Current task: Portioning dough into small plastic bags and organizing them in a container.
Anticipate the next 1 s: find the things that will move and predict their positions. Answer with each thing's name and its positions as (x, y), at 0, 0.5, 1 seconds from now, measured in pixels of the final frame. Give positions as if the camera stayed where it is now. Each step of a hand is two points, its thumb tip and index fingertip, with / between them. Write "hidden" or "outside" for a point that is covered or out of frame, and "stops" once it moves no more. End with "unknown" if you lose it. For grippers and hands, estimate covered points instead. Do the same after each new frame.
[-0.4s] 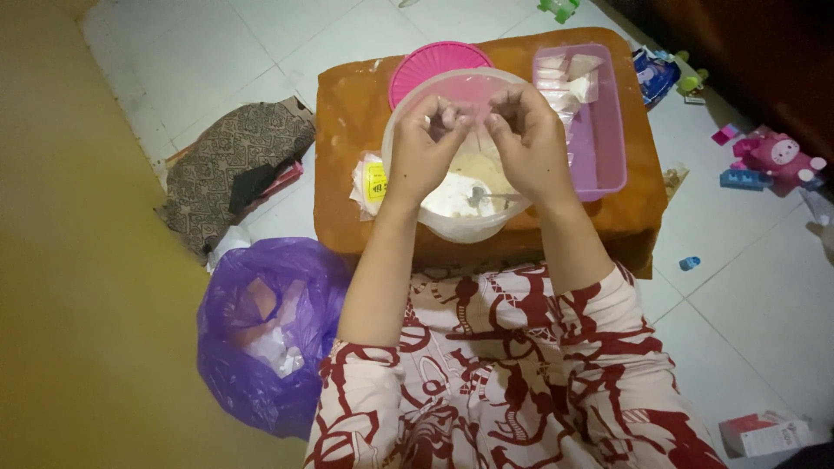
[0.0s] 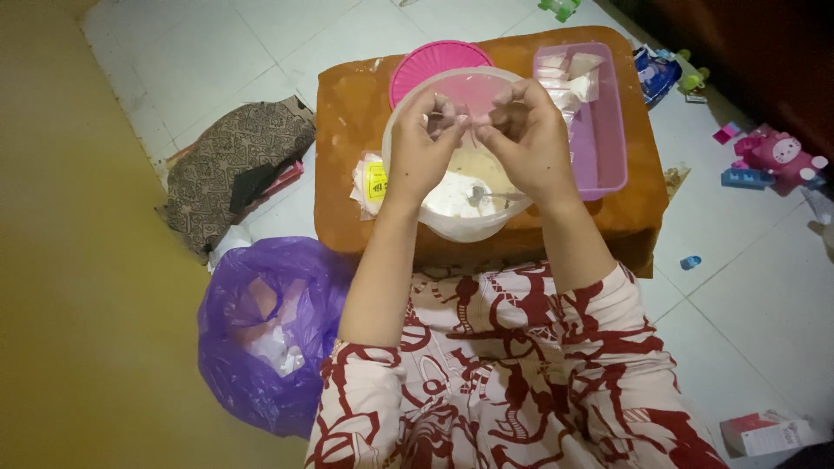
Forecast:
left hand: (466, 121)/(454, 122) (468, 123)/(469, 126) (471, 128)/(471, 133)
right hand: (481, 132)/(495, 102) (476, 128)/(491, 108) (492, 126)/(489, 126)

